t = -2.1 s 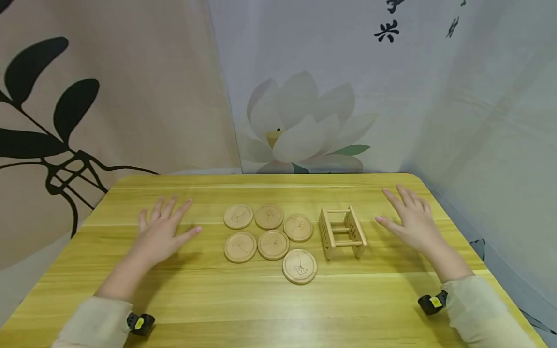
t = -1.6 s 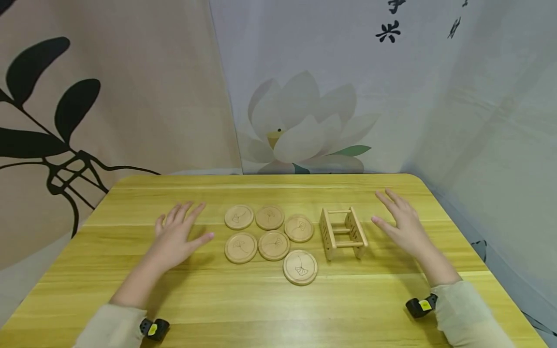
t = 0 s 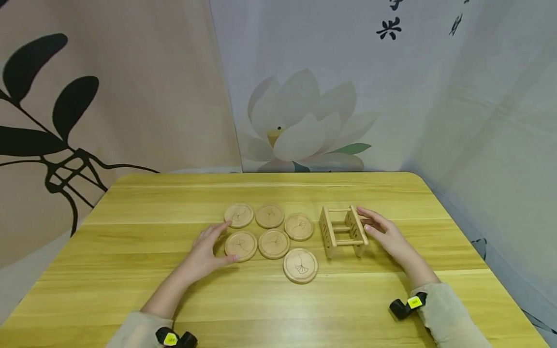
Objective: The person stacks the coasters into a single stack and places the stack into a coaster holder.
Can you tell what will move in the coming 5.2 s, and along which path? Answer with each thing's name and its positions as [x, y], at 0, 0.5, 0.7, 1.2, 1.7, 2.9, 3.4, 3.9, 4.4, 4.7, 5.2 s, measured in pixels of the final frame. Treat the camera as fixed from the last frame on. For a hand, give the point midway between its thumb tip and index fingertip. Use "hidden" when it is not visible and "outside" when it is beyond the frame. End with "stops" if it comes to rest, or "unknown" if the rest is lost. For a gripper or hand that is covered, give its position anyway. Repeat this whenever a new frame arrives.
round wooden coaster: [241, 246] [241, 246] [241, 246] [241, 246] [241, 246] [240, 246] [240, 244] [245, 246] [254, 246] [260, 248] [271, 251]
left hand: [230, 238] [234, 243] [234, 244] [236, 245] [238, 245] [237, 245] [237, 243] [242, 245] [250, 247] [256, 248] [268, 251]

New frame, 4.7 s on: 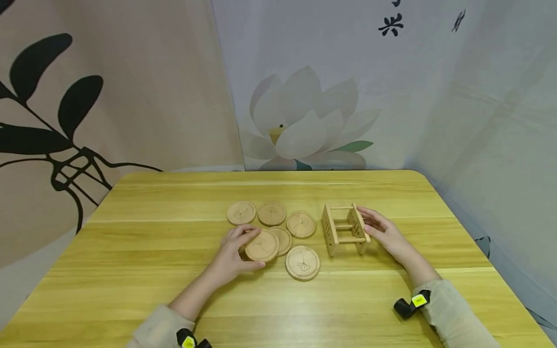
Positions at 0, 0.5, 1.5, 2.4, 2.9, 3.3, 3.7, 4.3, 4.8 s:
round wooden coaster: [262, 246] [273, 248] [292, 256] [302, 260] stops
left hand: [259, 246] [270, 248] [289, 255] [298, 261] [299, 261] [299, 262] [299, 262] [298, 260] [288, 250]

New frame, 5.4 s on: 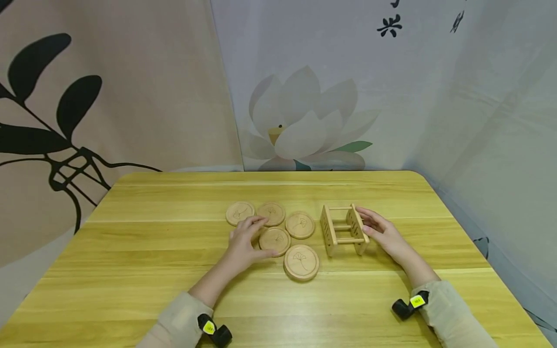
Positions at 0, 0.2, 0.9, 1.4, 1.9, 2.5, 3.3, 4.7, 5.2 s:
round wooden coaster: [240, 214] [240, 214] [240, 214] [240, 214] [240, 214] [241, 213] [240, 213] [247, 214] [255, 219]
left hand: [268, 234] [261, 229] [242, 217] [234, 211] [235, 211] [236, 212] [236, 212] [242, 213] [250, 219]

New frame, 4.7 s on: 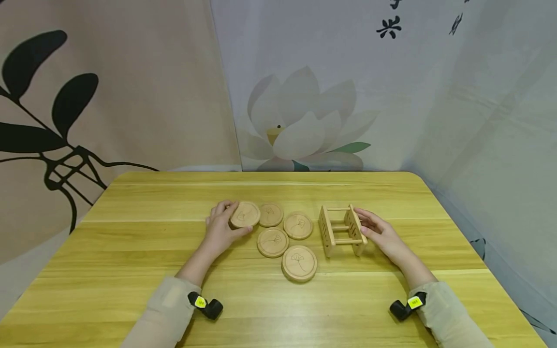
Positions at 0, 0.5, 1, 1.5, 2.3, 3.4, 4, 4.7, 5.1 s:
round wooden coaster: [245, 215] [253, 220] [258, 225] [265, 230] [277, 239] [290, 251] [295, 256] stops
left hand: [240, 214] [248, 219] [253, 224] [261, 230] [272, 239] [286, 251] [291, 256] stops

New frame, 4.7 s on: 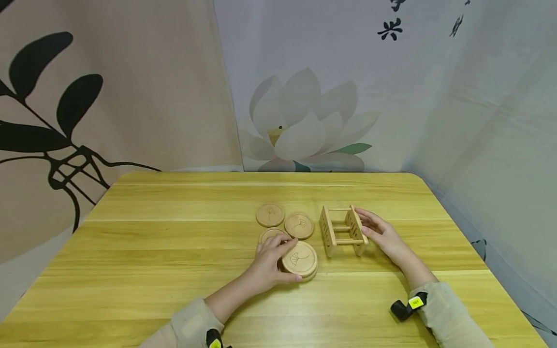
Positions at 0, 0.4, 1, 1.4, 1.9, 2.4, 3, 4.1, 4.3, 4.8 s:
left hand: [295, 258] [295, 259] [295, 259] [293, 258] [283, 248] [275, 242] [271, 241] stops

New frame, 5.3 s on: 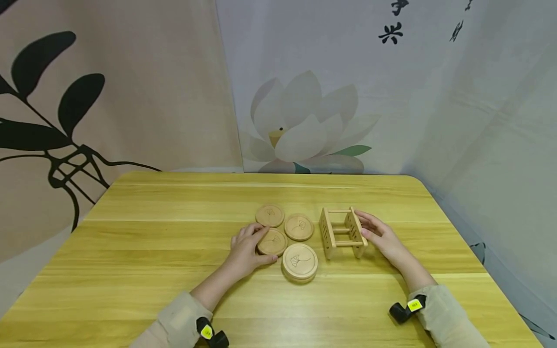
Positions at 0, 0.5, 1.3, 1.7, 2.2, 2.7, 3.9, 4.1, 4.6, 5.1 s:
round wooden coaster: [272, 242] [271, 240] [273, 238] [276, 239] [283, 244] [288, 248] [298, 256] stops
left hand: [268, 241] [268, 238] [269, 236] [272, 238] [279, 243] [285, 249] [295, 256] stops

